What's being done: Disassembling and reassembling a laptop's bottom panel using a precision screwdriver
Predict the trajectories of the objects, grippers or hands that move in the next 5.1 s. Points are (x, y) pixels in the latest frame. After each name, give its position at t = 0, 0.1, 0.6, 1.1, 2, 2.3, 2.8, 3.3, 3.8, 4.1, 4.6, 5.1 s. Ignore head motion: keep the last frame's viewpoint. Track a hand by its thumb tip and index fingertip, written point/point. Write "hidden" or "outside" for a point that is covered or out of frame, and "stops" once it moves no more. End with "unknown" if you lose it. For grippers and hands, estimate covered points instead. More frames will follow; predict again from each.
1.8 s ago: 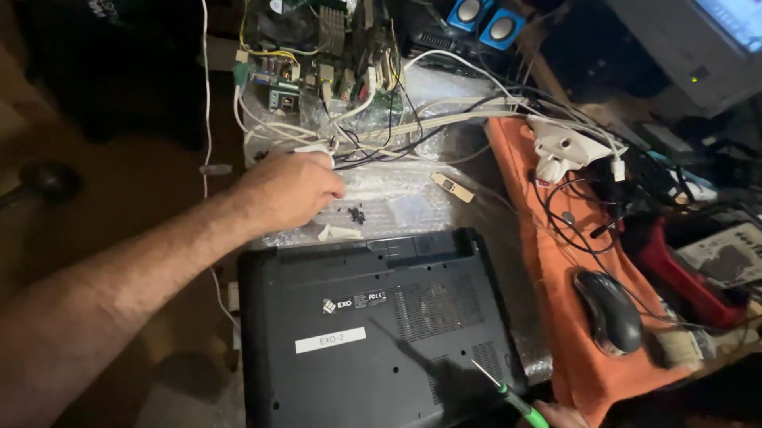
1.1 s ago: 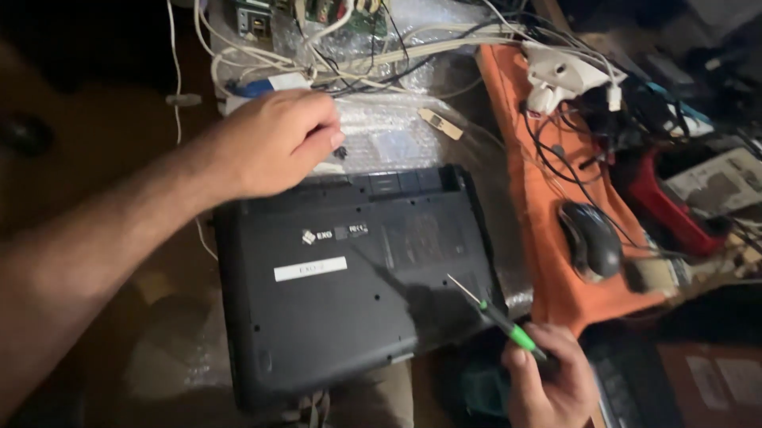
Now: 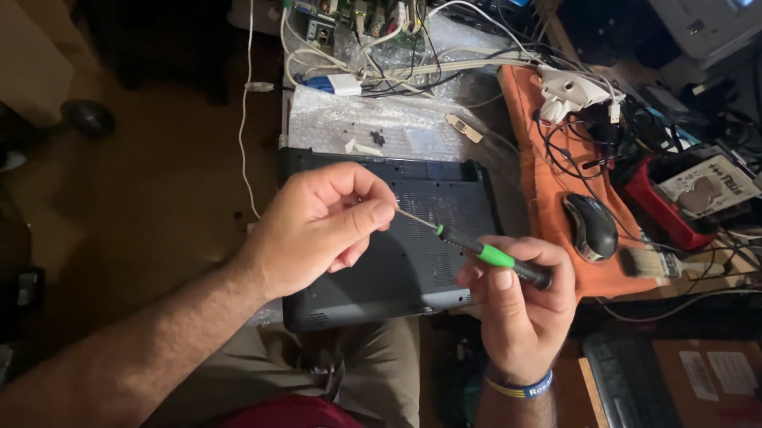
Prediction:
green and black precision screwdriver: (479, 250) (478, 247) (471, 227) (459, 263) (494, 267) (498, 268) (499, 265) (506, 275) (502, 268) (506, 272) (504, 269) (471, 266)
tiny black screw: (395, 208) (393, 206) (390, 187) (392, 239) hidden hidden hidden hidden hidden hidden hidden hidden
left hand: (391, 208)/(386, 218) (386, 201)/(383, 211) (386, 183)/(383, 189) (389, 239)/(385, 244) (405, 139)/(395, 137) (392, 123)/(392, 131) (376, 115)/(370, 122) (346, 127)/(352, 128) (371, 151)/(381, 144) (378, 131)/(374, 139) (384, 129)/(376, 132) (379, 208)/(377, 206)
right hand: (500, 272)/(512, 257) (500, 269)/(512, 254) (485, 252)/(508, 235) (470, 278)/(479, 268) (511, 277)/(515, 272) (515, 281)/(518, 274) (516, 277)/(518, 272) (522, 289)/(527, 283) (521, 279)/(522, 276) (524, 285)/(525, 280) (520, 281)/(525, 277) (486, 281)/(495, 272)

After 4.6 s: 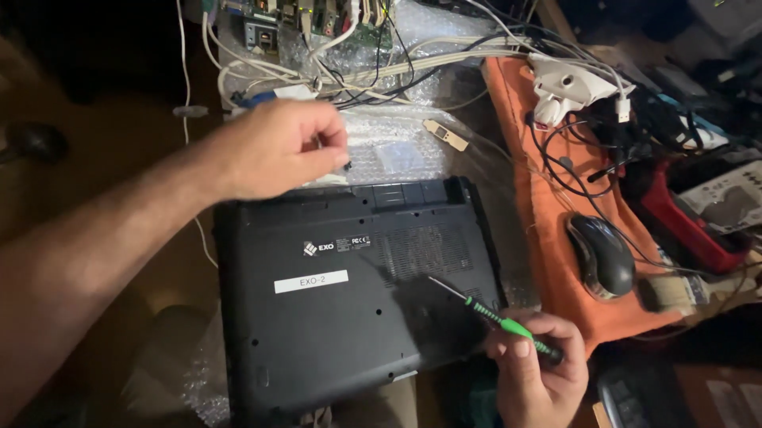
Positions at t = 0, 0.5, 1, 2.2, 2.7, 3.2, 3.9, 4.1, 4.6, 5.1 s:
green and black precision screwdriver: (500, 321) (457, 338) (443, 350) (462, 336) (443, 326) (412, 303) (415, 296) (420, 299) (411, 303) (415, 298)
tiny black screw: hidden hidden (352, 311) (387, 316) (374, 311) hidden hidden hidden hidden hidden
left hand: (343, 158)/(333, 163) (333, 279)/(330, 277) (343, 307)/(345, 312) (301, 396)/(315, 321) (301, 381)/(311, 323) (299, 382)/(309, 324) (351, 407)/(373, 336) (363, 405)/(381, 336) (353, 388)/(383, 336) (354, 391)/(381, 339)
right hand: (520, 340)/(526, 330) (476, 362)/(488, 343) (463, 375)/(476, 356) (465, 345)/(488, 339) (447, 333)/(462, 322) (404, 316)/(422, 295) (391, 306)/(432, 284) (387, 313)/(444, 291) (398, 317)/(412, 289) (383, 310)/(436, 293)

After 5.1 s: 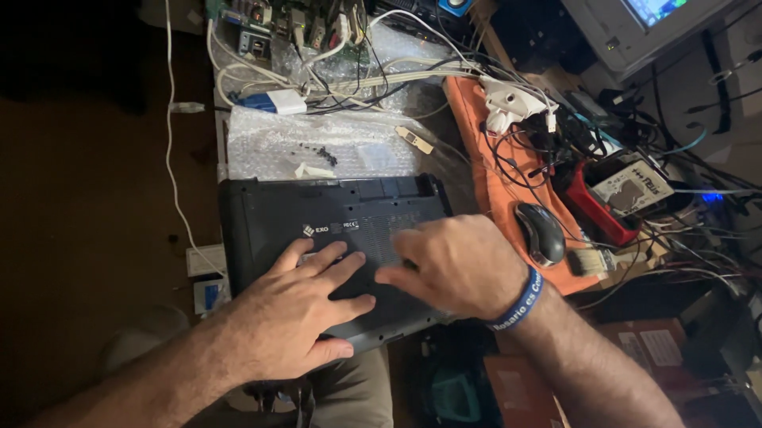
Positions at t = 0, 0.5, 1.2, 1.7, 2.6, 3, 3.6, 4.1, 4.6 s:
green and black precision screwdriver: (402, 264) (401, 264) (462, 286) (483, 328) (437, 368) (419, 365) (432, 364) (498, 304) (480, 290)
tiny black screw: hidden hidden hidden hidden hidden (349, 333) (369, 345) (440, 277) (425, 273)
left hand: (349, 351)/(371, 305) (349, 353)/(372, 306) (303, 154)/(322, 154) (301, 152)/(307, 153) (349, 319)/(340, 309) (349, 336)/(344, 335) (370, 349)/(363, 341) (343, 351)/(350, 271) (284, 348)/(298, 282)
right hand: (377, 275)/(419, 260) (384, 280)/(411, 257) (463, 302)/(475, 277) (486, 342)/(495, 329) (438, 381)/(452, 367) (423, 377)/(439, 367) (445, 379)/(448, 364) (506, 313)/(519, 310) (482, 297)/(492, 293)

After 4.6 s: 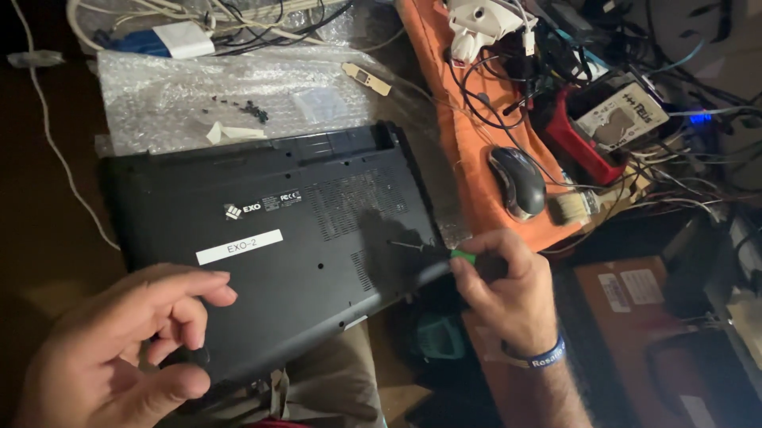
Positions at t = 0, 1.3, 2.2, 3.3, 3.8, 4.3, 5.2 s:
green and black precision screwdriver: (452, 254) (426, 229) (424, 236) (424, 234) (424, 237) (432, 233) (373, 338)
left hand: (199, 380)/(219, 284) (227, 109)/(232, 109) (251, 113)/(247, 116) (265, 112)/(269, 108) (250, 110)/(259, 107) (286, 133)/(276, 136) (267, 300)/(270, 315)
right hand: (455, 261)/(467, 257) (415, 246)/(428, 218) (403, 234)/(443, 224) (409, 238)/(448, 227) (411, 247)/(428, 224) (426, 247)/(442, 223) (383, 364)/(396, 339)

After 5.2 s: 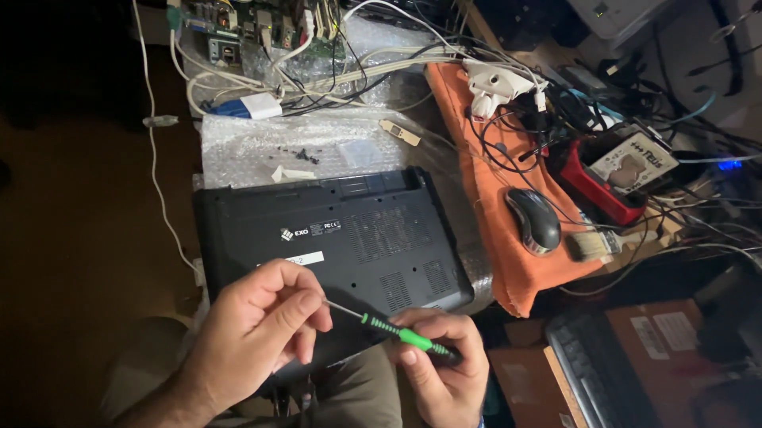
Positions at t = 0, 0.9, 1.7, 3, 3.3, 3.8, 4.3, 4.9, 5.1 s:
green and black precision screwdriver: (400, 333) (402, 333) (412, 328) (428, 197) (413, 176) stops
tiny black screw: (324, 300) (331, 299) (345, 307) (381, 197) hidden hidden hidden hidden hidden
left hand: (316, 295)/(317, 309) (322, 294)/(323, 306) (338, 306)/(335, 314) (211, 310)/(231, 253) (233, 285)/(245, 250) (285, 151)/(286, 150) (311, 145)/(319, 155) (331, 134)/(332, 141) (325, 149)/(329, 145)
right hand: (408, 354)/(420, 336) (407, 352)/(422, 338) (419, 344)/(430, 329) (430, 203)/(438, 190) (414, 182)/(410, 164) (392, 184)/(404, 166) (382, 173)/(406, 169) (396, 181)/(409, 167) (397, 186)/(410, 170)

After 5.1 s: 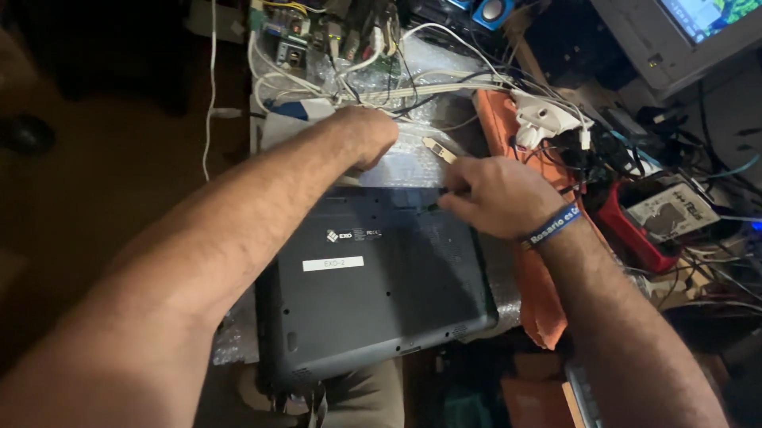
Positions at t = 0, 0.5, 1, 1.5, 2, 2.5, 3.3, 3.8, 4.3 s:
green and black precision screwdriver: (450, 194) (449, 195) (448, 196) (448, 196) (458, 295) (434, 376) (445, 329) (431, 229) (411, 203)
tiny black screw: hidden hidden hidden hidden hidden (354, 347) (369, 302) (376, 216) hidden
left hand: (367, 157)/(371, 154) (371, 155)/(374, 154) (331, 234)/(343, 231) (340, 326)/(357, 332) (346, 317)/(350, 321) (344, 344)/(353, 348) (361, 339)/(356, 243) (235, 301)/(249, 245) (250, 266)/(260, 234)
right hand: (439, 203)/(452, 189) (439, 191)/(460, 189) (438, 204)/(450, 186) (444, 200)/(453, 183) (462, 312)/(470, 292) (435, 382)/(450, 374) (450, 342)/(460, 335) (431, 235)/(443, 228) (416, 213)/(412, 196)

